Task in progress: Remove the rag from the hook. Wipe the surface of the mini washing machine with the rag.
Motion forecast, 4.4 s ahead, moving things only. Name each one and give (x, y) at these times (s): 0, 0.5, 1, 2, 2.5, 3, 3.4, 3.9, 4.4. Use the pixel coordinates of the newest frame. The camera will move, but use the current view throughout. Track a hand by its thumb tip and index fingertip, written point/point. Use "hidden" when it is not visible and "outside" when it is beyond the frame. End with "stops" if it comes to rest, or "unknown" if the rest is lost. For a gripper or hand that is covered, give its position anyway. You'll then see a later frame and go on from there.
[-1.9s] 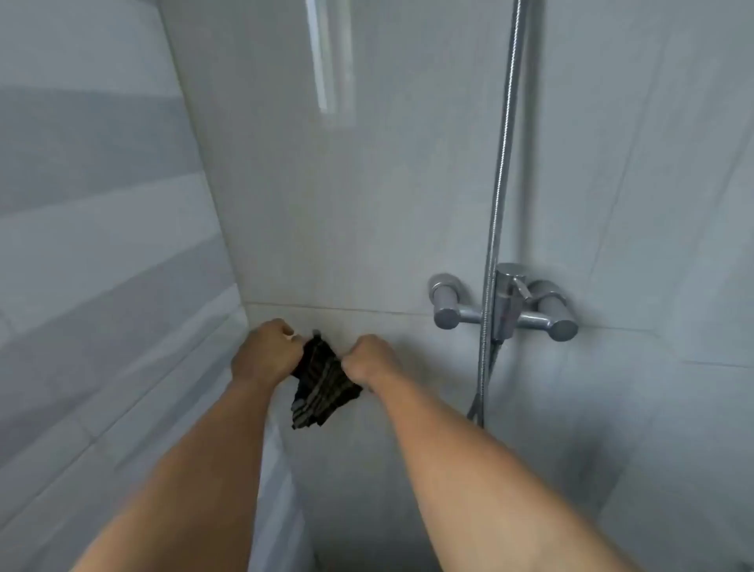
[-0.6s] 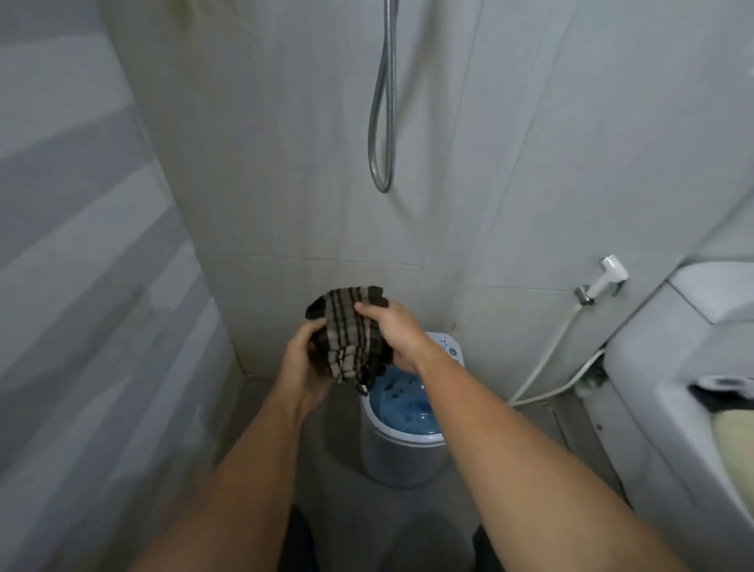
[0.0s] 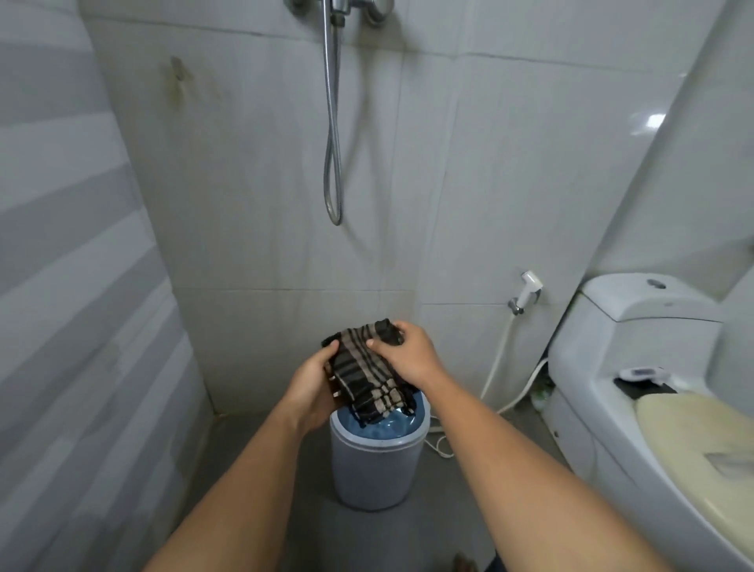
dark plaid rag: (368, 370) (385, 362) (393, 364) (364, 357) (378, 381) (395, 418) (362, 342) (344, 355) (347, 347)
left hand: (341, 345)/(361, 354) (373, 317)/(384, 334) (384, 341)/(386, 354) (360, 329)/(366, 341) (377, 345)/(374, 360) (334, 389)/(341, 411) (322, 397)/(324, 402) (330, 407)/(334, 402) (330, 407)/(330, 402)
right hand: (367, 341)/(377, 331) (380, 358)/(383, 356) (401, 354)/(387, 359) (356, 370)/(365, 355) (377, 377)/(372, 378) (393, 424)/(389, 421) (360, 338)/(363, 344) (358, 370)/(348, 353) (346, 357)/(353, 347)

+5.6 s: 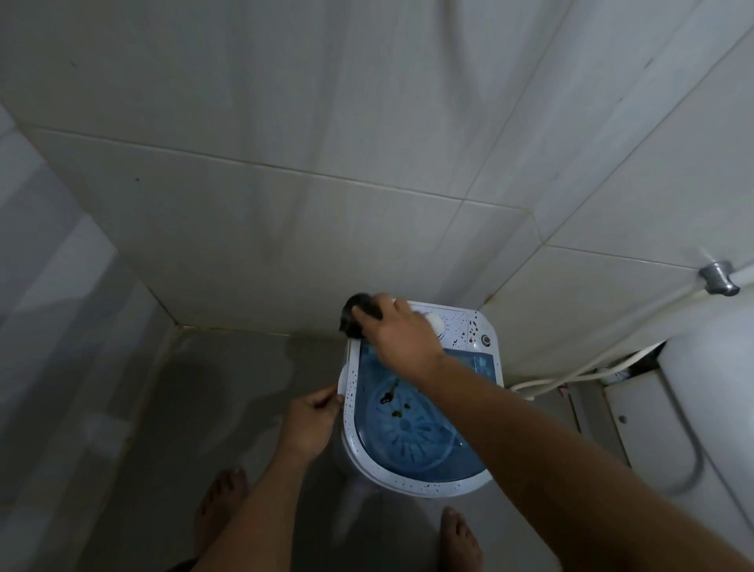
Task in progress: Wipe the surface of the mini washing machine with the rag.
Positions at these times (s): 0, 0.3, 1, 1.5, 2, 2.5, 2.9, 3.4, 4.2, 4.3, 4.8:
dark plaid rag: (360, 314) (356, 323) (401, 317) (411, 313) (391, 335) (380, 326) (373, 303) (382, 295) (467, 324) (484, 324) (472, 330)
right hand: (377, 337)/(361, 306) (361, 347)/(357, 322) (405, 334)/(403, 307) (418, 304)/(425, 292) (402, 359)/(392, 329) (386, 344)/(380, 317) (378, 318)/(372, 295) (385, 290)/(383, 279) (473, 346)/(467, 327) (489, 336)/(484, 318) (469, 351)/(469, 327)

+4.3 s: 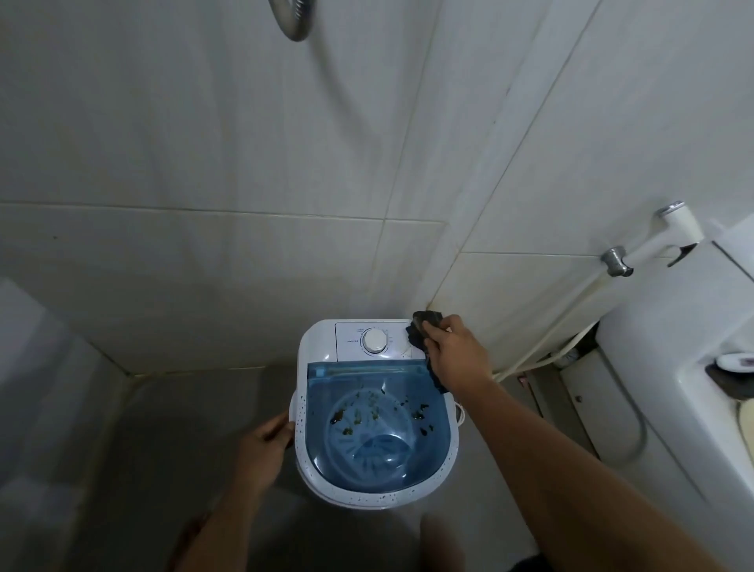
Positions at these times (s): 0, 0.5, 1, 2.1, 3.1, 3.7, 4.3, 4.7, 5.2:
dark plaid rag: (424, 331) (412, 338) (404, 339) (428, 337) (420, 332) (429, 328) (412, 335) (422, 355) (432, 329)
right hand: (429, 342)/(423, 325) (412, 359)/(409, 336) (401, 361)/(401, 339) (430, 327)/(426, 317) (427, 320)/(426, 305) (428, 345)/(435, 324) (432, 359)/(418, 331) (440, 386)/(418, 355) (442, 342)/(441, 327)

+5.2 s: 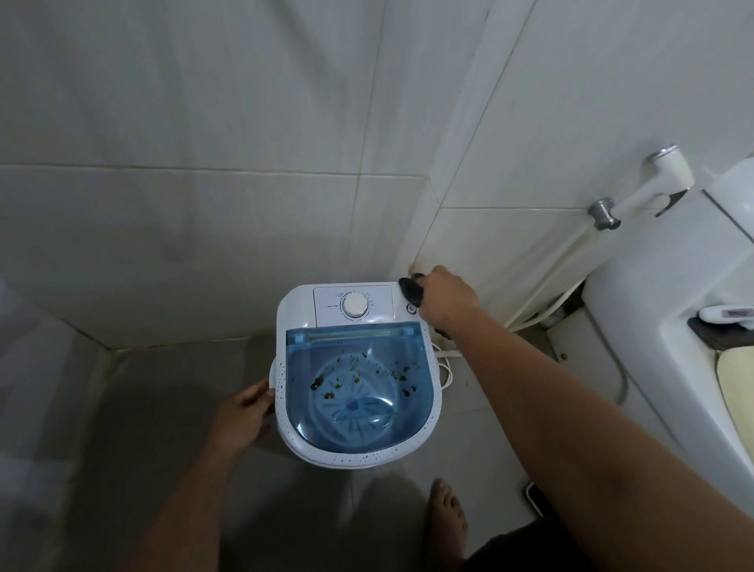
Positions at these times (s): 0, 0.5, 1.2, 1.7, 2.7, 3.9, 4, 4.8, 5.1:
dark plaid rag: (415, 291) (439, 358) (428, 312) (437, 352) (445, 380) (368, 460) (351, 464) (267, 320) (262, 328)
left hand: (277, 392)/(278, 378) (279, 392)/(279, 379) (279, 389)/(280, 378) (280, 393)/(281, 380) (279, 391)/(284, 380) (276, 392)/(281, 379) (278, 393)/(281, 382) (213, 359)/(276, 385) (207, 360)/(274, 386)
right hand: (424, 304)/(423, 289) (439, 370)/(440, 342) (428, 325)/(425, 305) (435, 370)/(433, 346) (436, 401)/(442, 376) (385, 501)/(364, 467) (370, 506)/(346, 476) (292, 333)/(271, 318) (291, 345)/(265, 327)

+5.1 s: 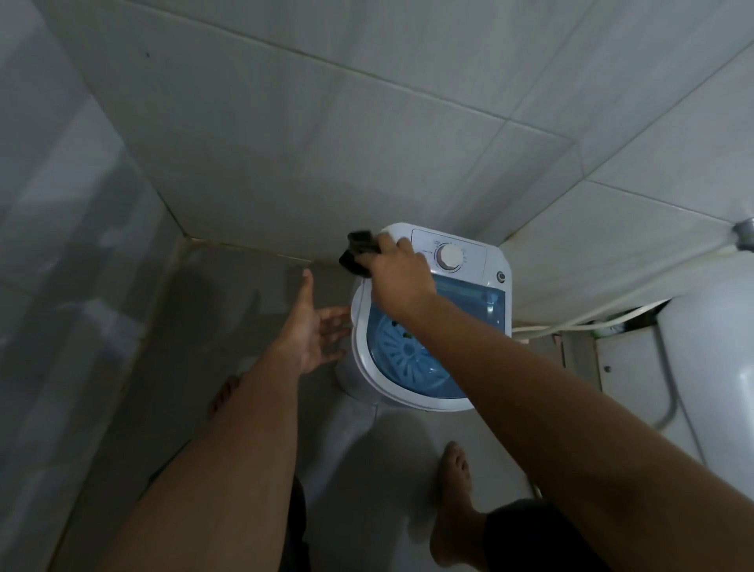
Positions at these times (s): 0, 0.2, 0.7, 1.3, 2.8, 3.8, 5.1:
dark plaid rag: (359, 254) (347, 324) (394, 222) (382, 332) (428, 303) (480, 299) (465, 365)
left hand: (311, 268)/(354, 312) (306, 272)/(357, 316) (311, 270)/(352, 316) (354, 312)/(361, 318) stops
right hand: (383, 277)/(361, 253) (373, 355)/(347, 329) (411, 245)/(405, 200) (403, 348)/(387, 301) (436, 337)/(438, 295) (488, 321)/(492, 285) (466, 397)/(476, 358)

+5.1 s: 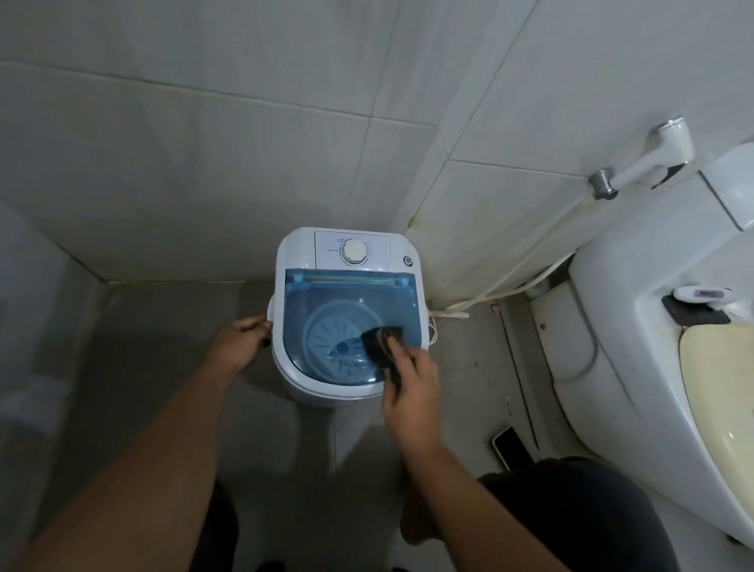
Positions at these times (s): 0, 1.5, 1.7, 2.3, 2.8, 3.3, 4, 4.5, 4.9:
dark plaid rag: (382, 348) (324, 314) (429, 323) (306, 384) (357, 365) (284, 383) (283, 363) (309, 324) (323, 346)
right hand: (388, 378)/(390, 340) (349, 338)/(334, 301) (427, 345)/(436, 310) (327, 417)/(310, 381) (368, 414)/(358, 371) (309, 424)/(277, 392) (314, 382)/(289, 354) (338, 341)/(315, 309) (338, 375)/(323, 340)

